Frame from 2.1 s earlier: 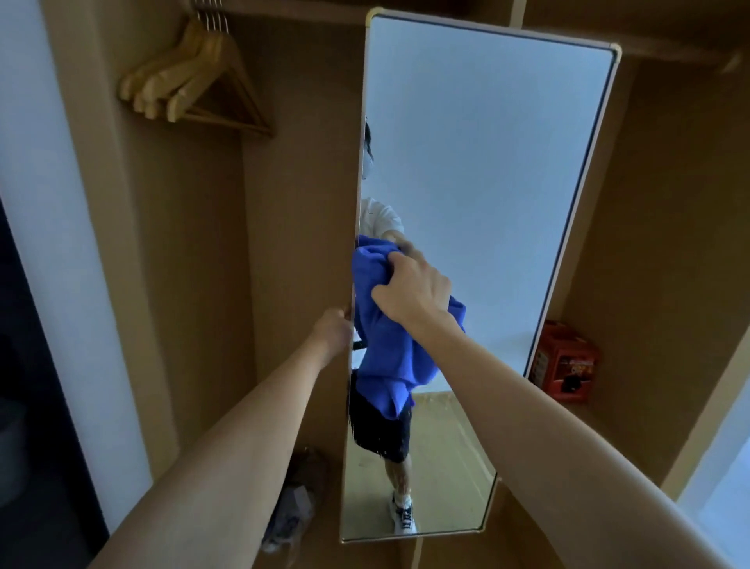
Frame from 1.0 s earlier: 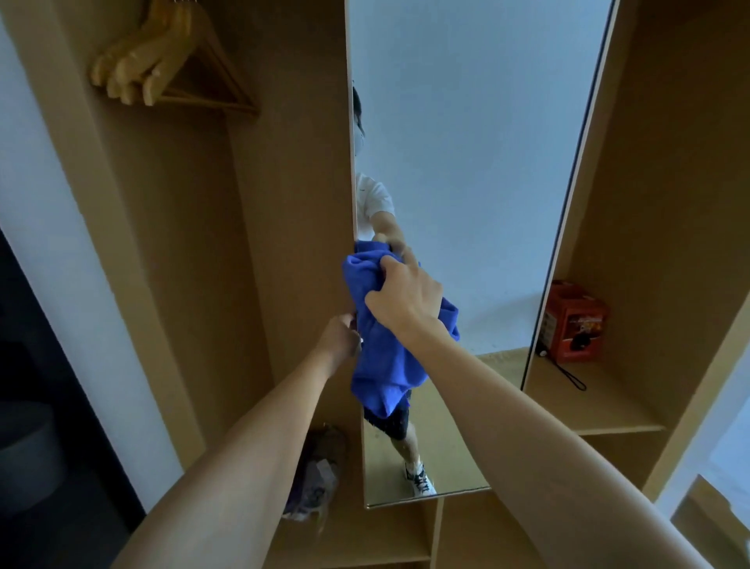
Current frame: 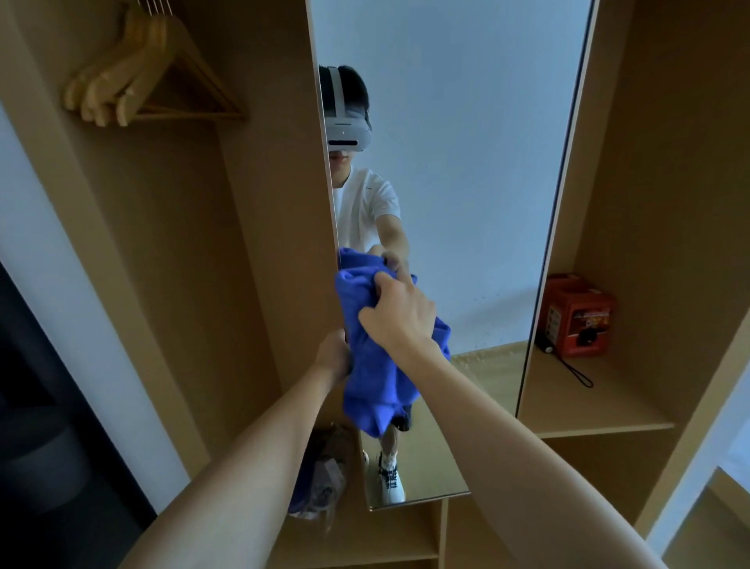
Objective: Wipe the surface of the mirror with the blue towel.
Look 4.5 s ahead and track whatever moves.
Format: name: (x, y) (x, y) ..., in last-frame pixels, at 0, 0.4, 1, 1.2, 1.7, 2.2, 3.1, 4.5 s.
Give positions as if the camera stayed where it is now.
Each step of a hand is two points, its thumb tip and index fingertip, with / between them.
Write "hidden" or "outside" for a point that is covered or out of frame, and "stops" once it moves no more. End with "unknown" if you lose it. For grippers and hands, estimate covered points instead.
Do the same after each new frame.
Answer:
blue towel: (381, 345) (400, 395) (409, 389) (399, 347) (421, 346) (430, 357) (452, 392) (482, 361)
left hand: (353, 336)/(360, 337) (357, 339)/(366, 343) (350, 346)/(351, 333) (350, 344)/(354, 328) (352, 334)/(348, 339) (347, 345)/(349, 341) (344, 344)/(342, 338) (347, 291)/(339, 294)
right hand: (378, 313)/(380, 305) (389, 352)/(388, 347) (407, 350)/(407, 346) (401, 310)/(402, 305) (423, 318)/(424, 308) (433, 326)/(434, 319) (447, 360)/(444, 356) (475, 332)/(474, 324)

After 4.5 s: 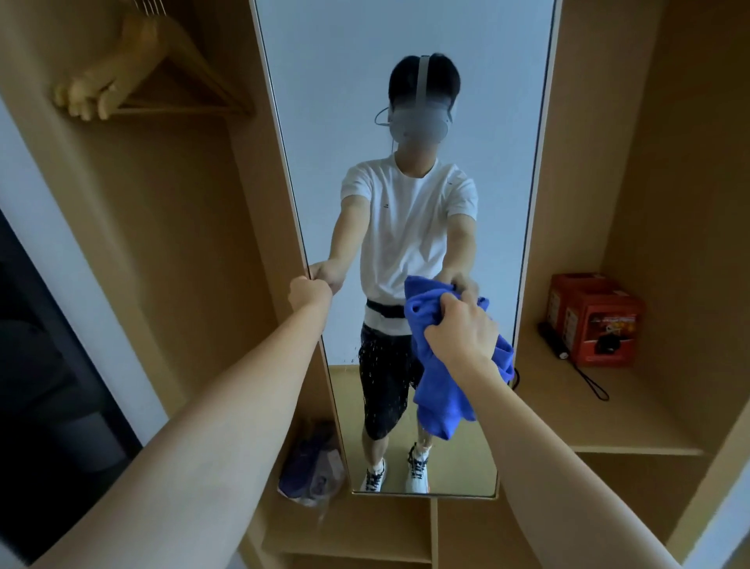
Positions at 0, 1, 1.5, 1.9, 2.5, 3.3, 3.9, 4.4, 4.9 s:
blue towel: (450, 359) (465, 339) (470, 333) (479, 349) (484, 331) (478, 377) (487, 376) (493, 378) (483, 371)
left hand: (318, 281)/(314, 284) (310, 300)/(307, 288) (310, 299)/(305, 285) (310, 299)/(306, 287) stops
right hand: (445, 328)/(444, 320) (478, 305)/(479, 298) (487, 302)/(487, 297) (488, 317)/(490, 314) (500, 305)/(504, 299) (490, 342)/(487, 335) (503, 339)/(499, 336) (503, 343)/(500, 336) (497, 334)/(494, 326)

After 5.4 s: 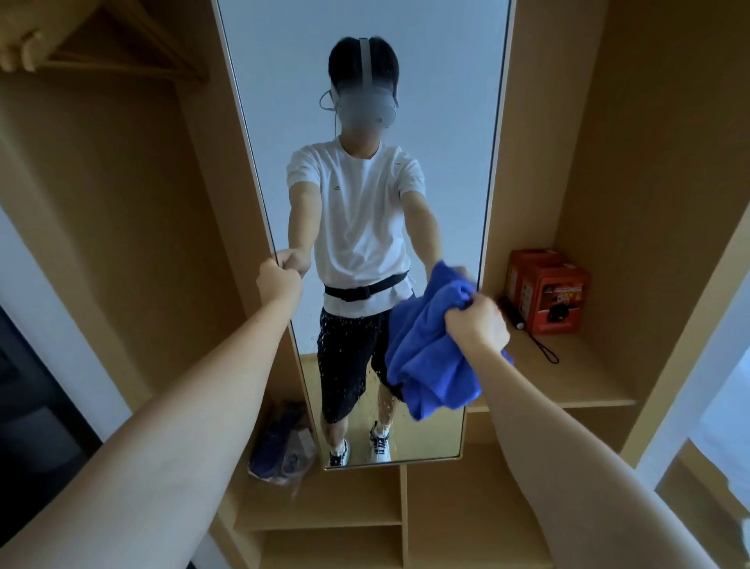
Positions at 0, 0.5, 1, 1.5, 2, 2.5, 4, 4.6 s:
blue towel: (443, 346) (421, 366) (391, 340) (346, 309) (304, 295) (312, 325) (311, 344) (316, 343)
left hand: (279, 285)/(294, 265) (282, 284)/(298, 261) (284, 313)/(286, 284) (292, 315)/(302, 299) (287, 317)/(290, 320) (276, 315)/(287, 316) (286, 304)/(298, 331) (281, 299)/(302, 338)
right hand: (458, 311)/(457, 307) (433, 335)/(430, 328) (395, 314)/(390, 306) (351, 296)/(351, 283) (306, 293)/(313, 274) (316, 313)/(302, 273) (316, 325)/(303, 302) (324, 324)/(307, 301)

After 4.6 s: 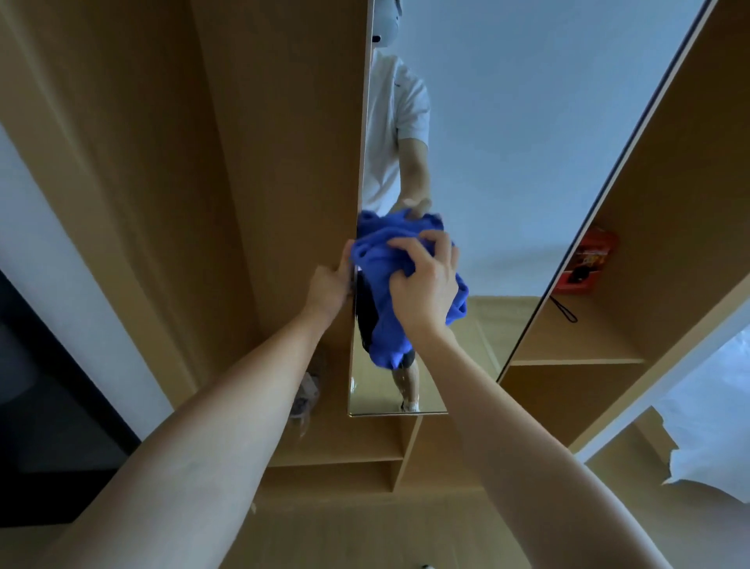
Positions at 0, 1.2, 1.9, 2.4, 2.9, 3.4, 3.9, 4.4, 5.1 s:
blue towel: (398, 293) (395, 299) (401, 296) (403, 281) (418, 286) (433, 295) (454, 297) (466, 298) (477, 310)
left hand: (355, 240)/(361, 284) (357, 243)/(364, 285) (358, 242)/(363, 274) (354, 249)/(366, 280) (350, 255)/(358, 276) (351, 252)/(356, 269) (349, 254)/(349, 273) (349, 255)/(348, 275) (349, 256)/(354, 277)
right hand: (408, 272)/(390, 244) (407, 284)/(409, 255) (408, 281)/(402, 251) (413, 266)/(408, 235) (424, 274)/(420, 244) (440, 289)/(433, 262) (461, 284)/(458, 257) (475, 287)/(471, 260) (484, 302)/(477, 278)

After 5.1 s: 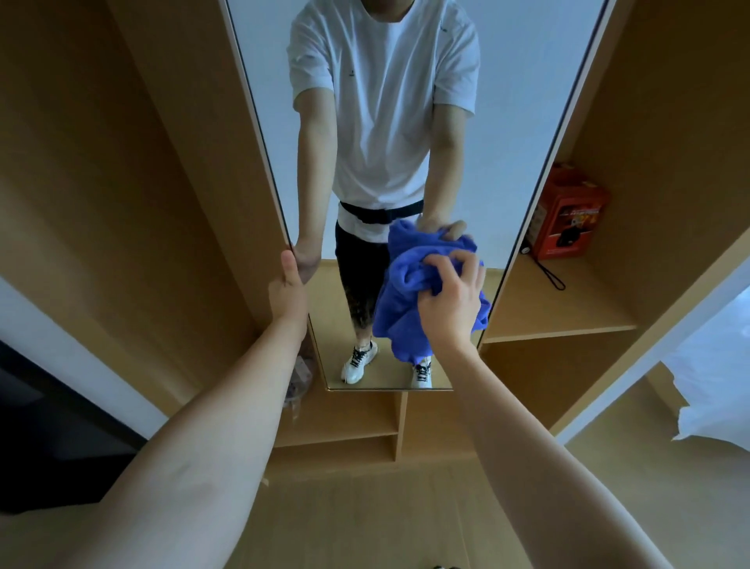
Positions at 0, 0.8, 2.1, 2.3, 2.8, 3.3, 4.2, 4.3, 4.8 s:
blue towel: (427, 298) (430, 318) (455, 294) (454, 332) (454, 331) (454, 312) (431, 309) (425, 286) (409, 297)
left hand: (285, 251)/(301, 270) (286, 252)/(301, 279) (285, 253)/(302, 284) (286, 254)/(301, 282) (285, 254)/(303, 284) (285, 258)/(305, 287) (286, 259)/(299, 286) (287, 259)/(297, 285) (286, 261)/(305, 289)
right hand: (434, 288)/(425, 263) (439, 302)/(432, 278) (481, 292)/(475, 265) (479, 314)/(469, 293) (476, 313)/(469, 294) (479, 301)/(476, 282) (448, 297)/(449, 275) (443, 277)/(444, 256) (418, 284)/(412, 263)

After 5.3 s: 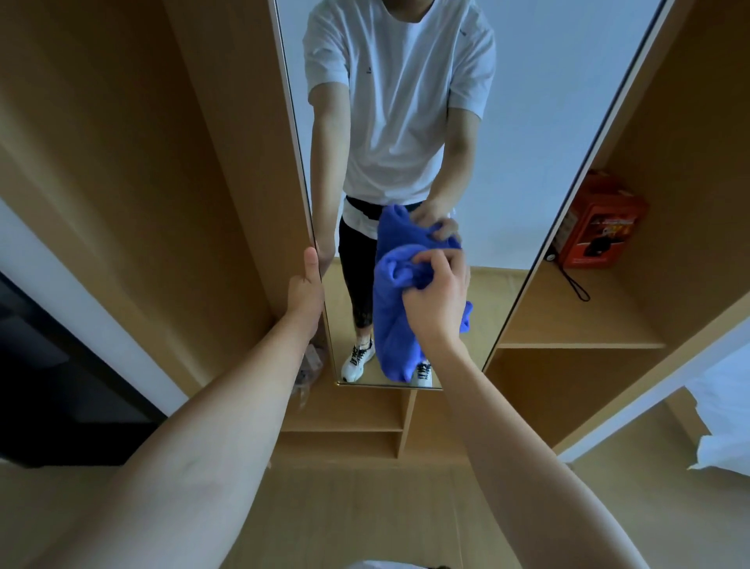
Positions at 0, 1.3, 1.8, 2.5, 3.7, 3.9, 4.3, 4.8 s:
blue towel: (410, 303) (363, 282) (346, 275) (342, 289) (342, 308) (355, 356) (349, 317) (343, 309)
left hand: (309, 249)/(324, 277) (317, 262)/(330, 277) (316, 267)/(329, 288) (319, 274)/(336, 289) (312, 271)/(328, 284) (310, 267)/(323, 289) (311, 266)/(328, 283) (311, 268)/(324, 282)
right hand: (419, 286)/(415, 263) (364, 277)/(351, 260) (358, 266)/(341, 240) (348, 283)/(334, 257) (353, 304)/(341, 280) (362, 345)/(347, 326) (361, 316)/(352, 293) (357, 304)/(348, 279)

